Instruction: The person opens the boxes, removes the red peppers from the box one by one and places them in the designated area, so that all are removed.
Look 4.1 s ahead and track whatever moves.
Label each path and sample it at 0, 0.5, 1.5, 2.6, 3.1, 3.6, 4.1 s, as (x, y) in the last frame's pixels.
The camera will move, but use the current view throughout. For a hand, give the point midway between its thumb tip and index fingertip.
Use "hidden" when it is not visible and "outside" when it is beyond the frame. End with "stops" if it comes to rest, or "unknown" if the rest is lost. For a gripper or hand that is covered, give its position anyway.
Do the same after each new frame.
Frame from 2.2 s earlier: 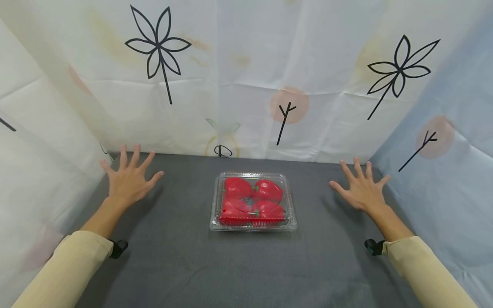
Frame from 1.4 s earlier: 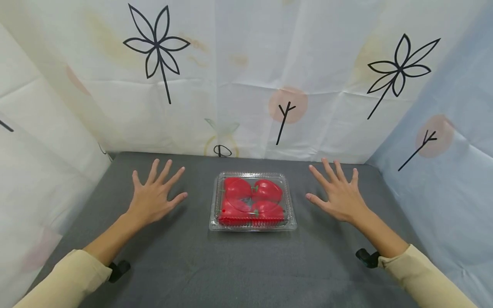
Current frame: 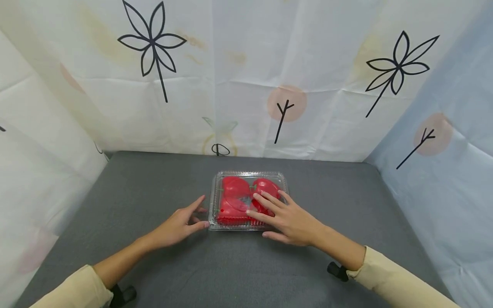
right hand: (256, 227) (244, 231) (228, 230) (221, 228) stops

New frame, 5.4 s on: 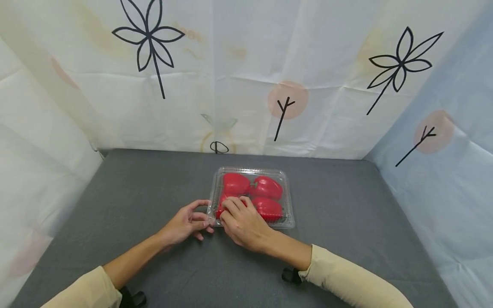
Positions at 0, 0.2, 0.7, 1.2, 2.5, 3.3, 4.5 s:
right hand: (222, 224) (221, 225) (219, 227) (236, 219) (273, 204) (277, 203) (281, 205)

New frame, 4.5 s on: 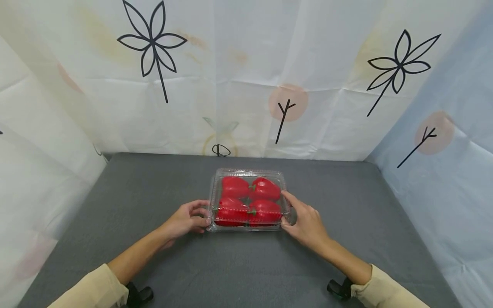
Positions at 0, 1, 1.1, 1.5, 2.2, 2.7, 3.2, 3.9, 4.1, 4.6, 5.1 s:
clear plastic clamshell box: (248, 202) (248, 205) (248, 205) (248, 209) (245, 218) stops
red bell pepper: (266, 213) (264, 221) (264, 223) (264, 230) (263, 245) stops
red bell pepper: (266, 190) (265, 197) (265, 198) (265, 204) (264, 217) stops
left hand: (209, 213) (208, 216) (208, 217) (206, 223) (202, 238) stops
right hand: (283, 207) (286, 179) (287, 175) (290, 163) (283, 168) (278, 181) (275, 185) (267, 217) (266, 227) (262, 242) (260, 242)

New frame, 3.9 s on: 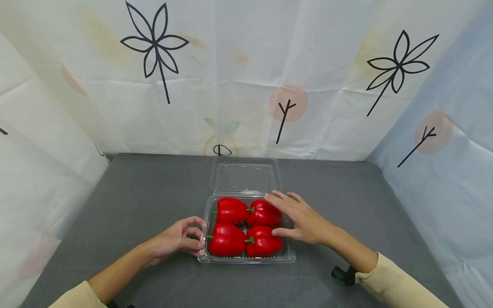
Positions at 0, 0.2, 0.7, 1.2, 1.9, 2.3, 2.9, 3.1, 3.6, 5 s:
red bell pepper: (264, 242) (264, 242) (264, 242) (264, 242) (264, 242) (265, 241) (264, 240) (265, 240) (266, 238) (271, 230)
right hand: (268, 216) (267, 226) (263, 240) (262, 241) (261, 243) (261, 243) (262, 242) (262, 242) (262, 239) (271, 225)

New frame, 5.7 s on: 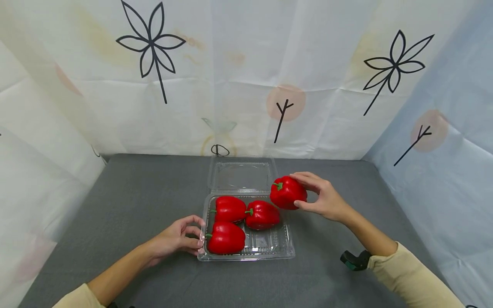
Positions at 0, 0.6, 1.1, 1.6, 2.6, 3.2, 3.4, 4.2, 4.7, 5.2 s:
red bell pepper: (288, 193) (318, 174) (334, 177) (337, 179) stops
right hand: (292, 190) (323, 170) (338, 171) (341, 174) (315, 176) (272, 203) (262, 210) (258, 215) stops

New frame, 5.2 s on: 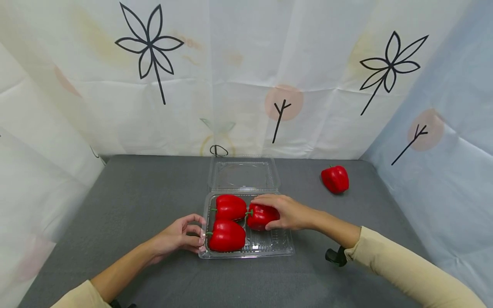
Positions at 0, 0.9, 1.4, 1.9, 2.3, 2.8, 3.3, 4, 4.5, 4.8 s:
red bell pepper: (263, 216) (278, 201) (294, 183) (307, 179) (308, 178) (306, 181) stops
right hand: (258, 217) (273, 201) (294, 182) (306, 176) (307, 174) (305, 176) (302, 177) (262, 200) (237, 224) (233, 230)

